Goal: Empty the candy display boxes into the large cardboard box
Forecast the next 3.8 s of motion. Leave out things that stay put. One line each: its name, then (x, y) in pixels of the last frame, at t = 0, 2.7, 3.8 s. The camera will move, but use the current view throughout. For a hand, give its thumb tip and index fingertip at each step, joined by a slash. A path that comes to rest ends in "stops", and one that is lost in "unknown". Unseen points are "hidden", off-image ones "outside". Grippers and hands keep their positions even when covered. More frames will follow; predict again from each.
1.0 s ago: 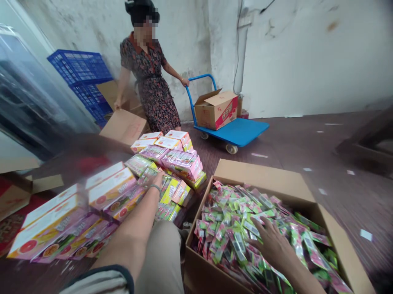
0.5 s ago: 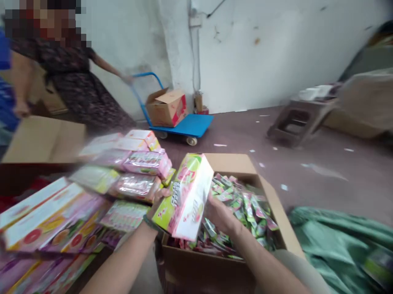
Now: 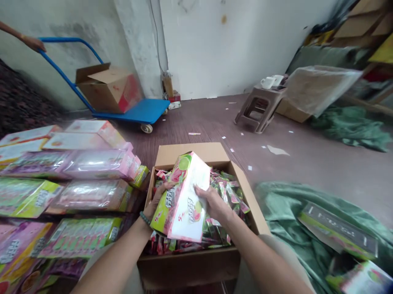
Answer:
green and pink candy display box: (182, 196) (190, 182) hidden
left hand: (175, 185)/(185, 182) (175, 174)/(182, 172) unknown
right hand: (193, 189)/(190, 184) (216, 169)/(210, 171) unknown

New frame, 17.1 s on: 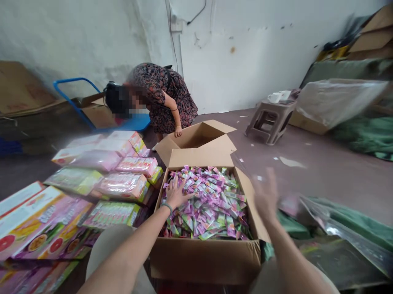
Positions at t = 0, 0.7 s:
purple passion fruit candy display box: (315, 175) (270, 176)
left hand: (193, 194)/(185, 179) (178, 211)/(176, 207)

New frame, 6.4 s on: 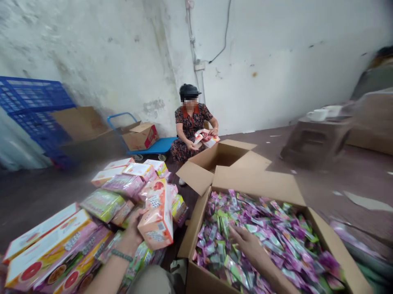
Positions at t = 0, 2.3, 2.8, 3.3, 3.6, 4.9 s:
peach-orange candy display box: (158, 214) (229, 202) (239, 201) (250, 199) (256, 201) hidden
bunch of red and pink candy packets: hidden hidden hidden (251, 235) (256, 248) (246, 231)
left hand: (150, 213)/(154, 208) (215, 200)/(221, 199) unknown
right hand: (226, 227)/(227, 237) (257, 219)/(254, 209) unknown

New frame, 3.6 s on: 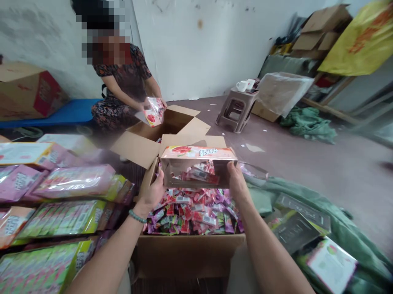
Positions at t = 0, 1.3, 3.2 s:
peach-orange candy display box: (198, 166) (333, 257) hidden
bunch of red and pink candy packets: (196, 203) (190, 190) (177, 201)
left hand: (161, 165)/(170, 159) (163, 206)/(168, 197) unknown
right hand: (226, 161)/(221, 149) (213, 177)/(216, 165) (170, 195)/(172, 194)

